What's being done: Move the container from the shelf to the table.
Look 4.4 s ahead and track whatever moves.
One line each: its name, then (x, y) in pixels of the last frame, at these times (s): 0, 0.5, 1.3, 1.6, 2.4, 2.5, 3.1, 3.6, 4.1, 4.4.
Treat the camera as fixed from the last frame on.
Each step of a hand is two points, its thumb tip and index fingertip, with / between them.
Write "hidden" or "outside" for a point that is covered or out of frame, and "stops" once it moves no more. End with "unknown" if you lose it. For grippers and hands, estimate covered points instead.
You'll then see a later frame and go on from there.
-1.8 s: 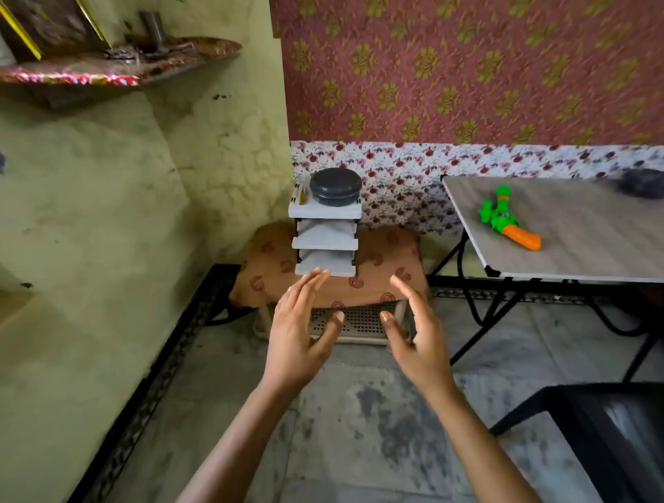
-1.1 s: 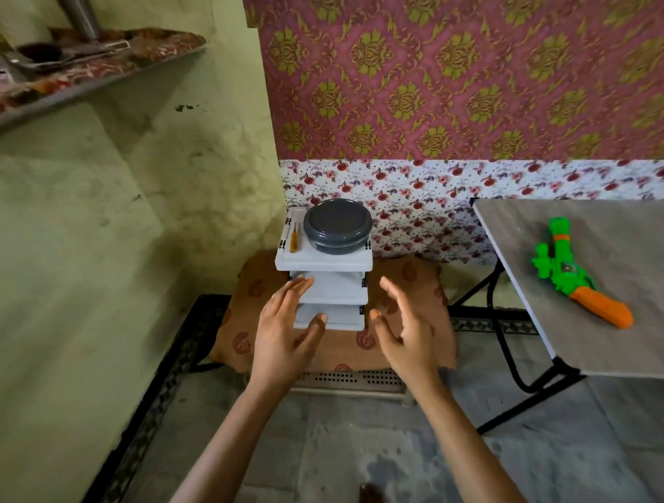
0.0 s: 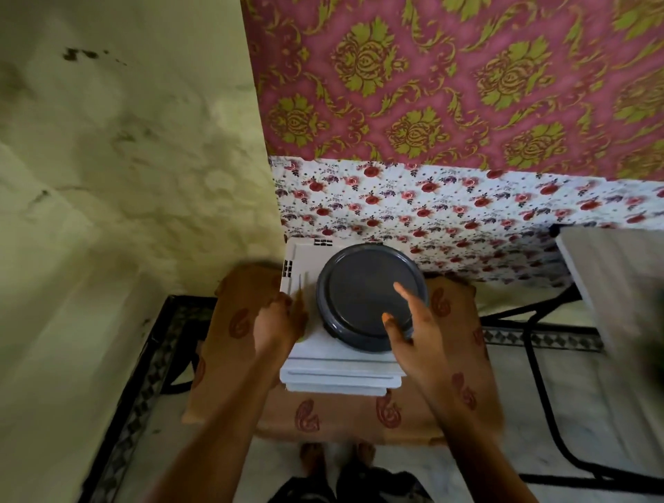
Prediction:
round dark grey lidded container: (370, 295) (370, 295) (375, 291) (417, 289) outside outside outside outside outside outside
yellow-handled screwdriver: (300, 302) (278, 270) (310, 270) (344, 260) outside outside outside outside outside outside
left hand: (301, 302)/(293, 309) (289, 275)/(294, 281) (328, 270)/(322, 256) (367, 265)/(362, 253) outside outside outside outside outside outside
right hand: (383, 313)/(394, 281) (400, 287)/(418, 259) (420, 284)/(435, 272) (467, 287)/(480, 275) outside outside outside outside outside outside

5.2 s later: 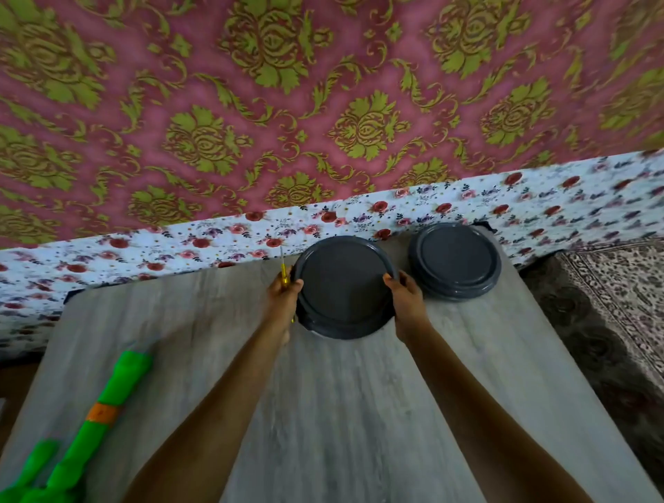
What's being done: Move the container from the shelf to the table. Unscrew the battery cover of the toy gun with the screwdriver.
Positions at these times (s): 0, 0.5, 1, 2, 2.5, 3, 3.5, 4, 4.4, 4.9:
yellow-handled screwdriver: (284, 278) (271, 273) (193, 428) outside outside outside outside outside outside outside
green and orange toy gun: (60, 479) (60, 479) (60, 479) (60, 479) (60, 479) (46, 492) outside (265, 493) (273, 476) (265, 489)
left hand: (301, 279)/(298, 267) (285, 273)/(283, 262) (206, 430)/(204, 452) outside outside outside outside outside outside outside
right hand: (383, 275)/(390, 271) (375, 269)/(394, 264) (276, 446)/(295, 404) outside outside outside outside outside outside outside

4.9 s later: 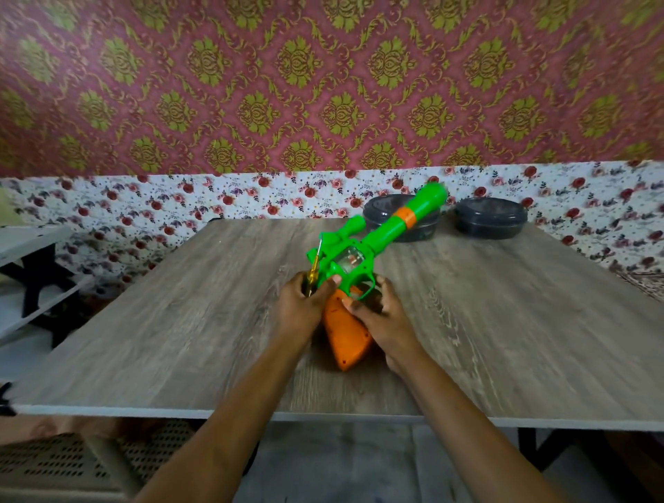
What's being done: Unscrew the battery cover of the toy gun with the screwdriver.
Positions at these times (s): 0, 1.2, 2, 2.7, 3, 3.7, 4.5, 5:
yellow-handled screwdriver: (313, 274) (296, 266) (320, 263) (323, 284) stops
green and orange toy gun: (353, 257) (380, 229) stops
left hand: (341, 274)/(330, 283) (302, 268)/(290, 259) (317, 268)/(302, 264) (326, 274)/(314, 267) (324, 275)/(314, 266) (330, 275)/(321, 241) (332, 277)/(325, 256) (332, 277)/(315, 266)
right hand: (341, 297)/(357, 275) (355, 275)/(354, 255) (355, 275)/(353, 253) (357, 273)/(358, 253) stops

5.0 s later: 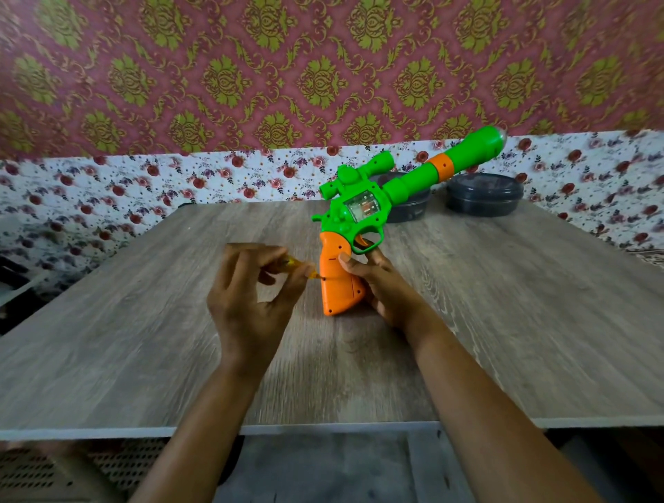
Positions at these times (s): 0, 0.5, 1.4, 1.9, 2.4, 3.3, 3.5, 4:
left hand: (305, 259)/(284, 246) (288, 256)/(290, 219) (294, 255)/(276, 228) (296, 254)/(277, 243) (284, 257)/(288, 224) (297, 258)/(277, 243) (293, 256)/(267, 234) (291, 257)/(280, 230)

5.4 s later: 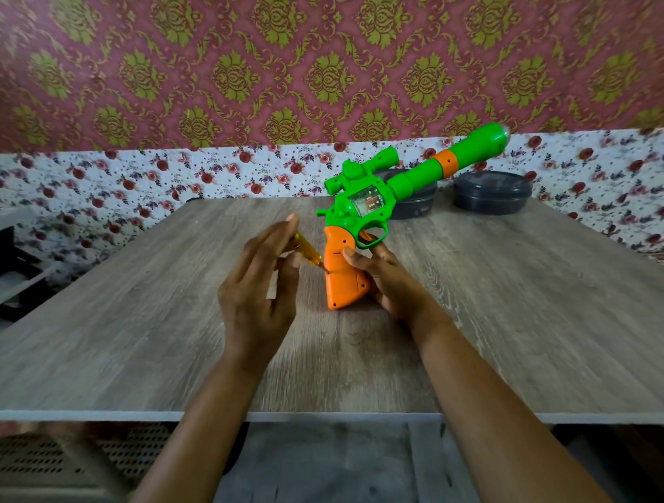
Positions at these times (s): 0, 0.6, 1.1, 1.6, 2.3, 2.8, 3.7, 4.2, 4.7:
yellow-handled screwdriver: (307, 250) (307, 253) (300, 260) (303, 252) (302, 249) (299, 259) (306, 253) (302, 262) (305, 263)
left hand: (292, 249)/(289, 216) (289, 250)/(295, 217) (306, 255)/(274, 241) (289, 247)/(275, 229) (287, 247)/(277, 215) (289, 246)/(282, 222) (292, 251)/(287, 216) (302, 258)/(293, 239) (309, 261)/(288, 249)
right hand: (343, 251)/(345, 229) (340, 252)/(342, 231) (340, 251)/(342, 230) (341, 252)/(344, 230) (342, 251)/(343, 229) (342, 252)/(344, 230) (344, 251)/(344, 229) (344, 253)/(344, 232) (341, 265)/(340, 242)

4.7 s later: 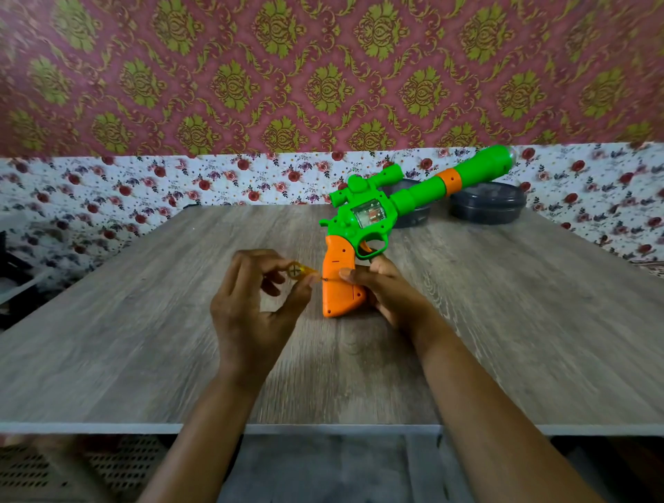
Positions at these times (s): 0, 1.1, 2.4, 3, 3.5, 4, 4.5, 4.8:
yellow-handled screwdriver: (306, 273) (302, 270) (304, 275) (304, 271) (302, 267) (297, 275) (301, 268) (252, 281)
left hand: (310, 270)/(289, 259) (299, 265)/(294, 242) (303, 269)/(273, 271) (305, 269)/(291, 249) (290, 266)/(292, 236) (309, 272)/(289, 258) (302, 268)/(288, 243) (236, 244)/(230, 253)

